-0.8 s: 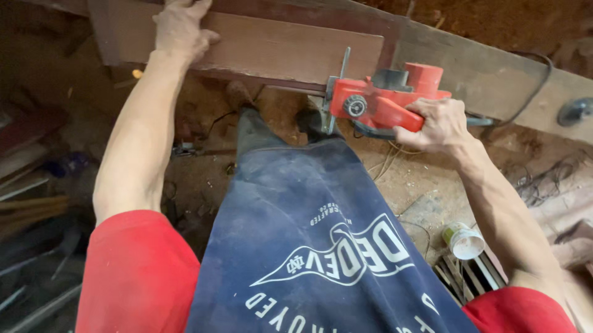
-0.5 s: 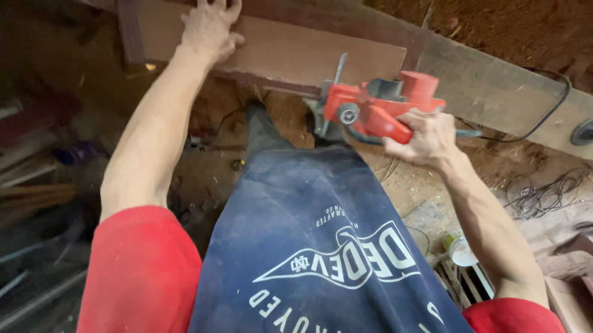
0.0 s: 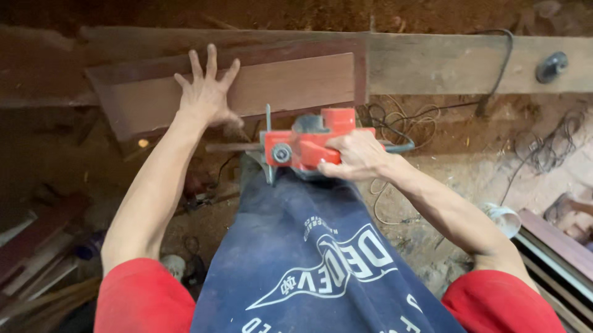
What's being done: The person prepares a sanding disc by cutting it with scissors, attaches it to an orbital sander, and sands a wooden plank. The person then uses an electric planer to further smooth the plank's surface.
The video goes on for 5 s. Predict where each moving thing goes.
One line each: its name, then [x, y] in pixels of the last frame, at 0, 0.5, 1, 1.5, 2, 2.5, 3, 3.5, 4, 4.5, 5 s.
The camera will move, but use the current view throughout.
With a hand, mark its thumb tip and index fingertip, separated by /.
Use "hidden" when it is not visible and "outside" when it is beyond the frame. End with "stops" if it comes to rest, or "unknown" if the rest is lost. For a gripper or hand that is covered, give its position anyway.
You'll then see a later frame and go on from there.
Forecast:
red electric planer: [313, 145] [369, 145] [351, 136] [244, 142] [384, 127] [313, 134] [121, 140] [294, 132] [381, 132] [252, 135] [167, 135]
left hand: [238, 124]/[232, 57] [234, 122]/[240, 67] [223, 93]/[233, 74] [268, 80]/[259, 66] [254, 80]/[250, 65] [262, 78]/[253, 63] [256, 73]/[248, 60] [257, 79]/[254, 67] [258, 86]/[252, 69] [264, 78]/[255, 64] [274, 76]/[266, 60]
right hand: [323, 167]/[339, 156] [378, 179]/[383, 161] [364, 166]/[368, 149] [227, 172]/[247, 157] [391, 152]/[404, 138] [323, 157]/[328, 139] [132, 169]/[144, 159] [301, 158]/[311, 141] [392, 156]/[398, 143] [250, 157]/[261, 145] [176, 166]/[188, 150]

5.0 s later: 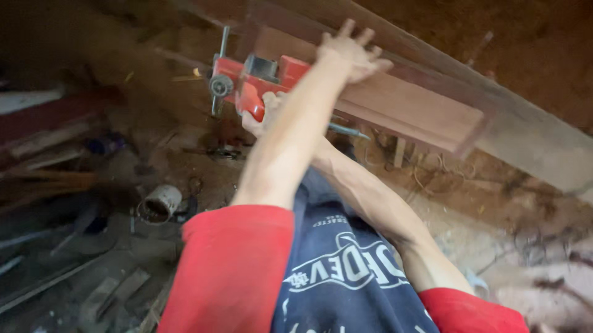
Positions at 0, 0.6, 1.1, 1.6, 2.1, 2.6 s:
red electric planer: [257, 85] [434, 153] [261, 84] [356, 118] [498, 171] [432, 151]
left hand: [389, 68]/[379, 48] [372, 72]/[367, 51] [393, 63]/[380, 45] [387, 64]/[380, 45] [361, 75]/[375, 54] [385, 82]/[383, 58]
right hand: [253, 122]/[269, 109] [433, 177]/[445, 167] [261, 114]/[261, 105] [335, 141]/[353, 134] [499, 195]/[513, 187] [430, 175]/[441, 168]

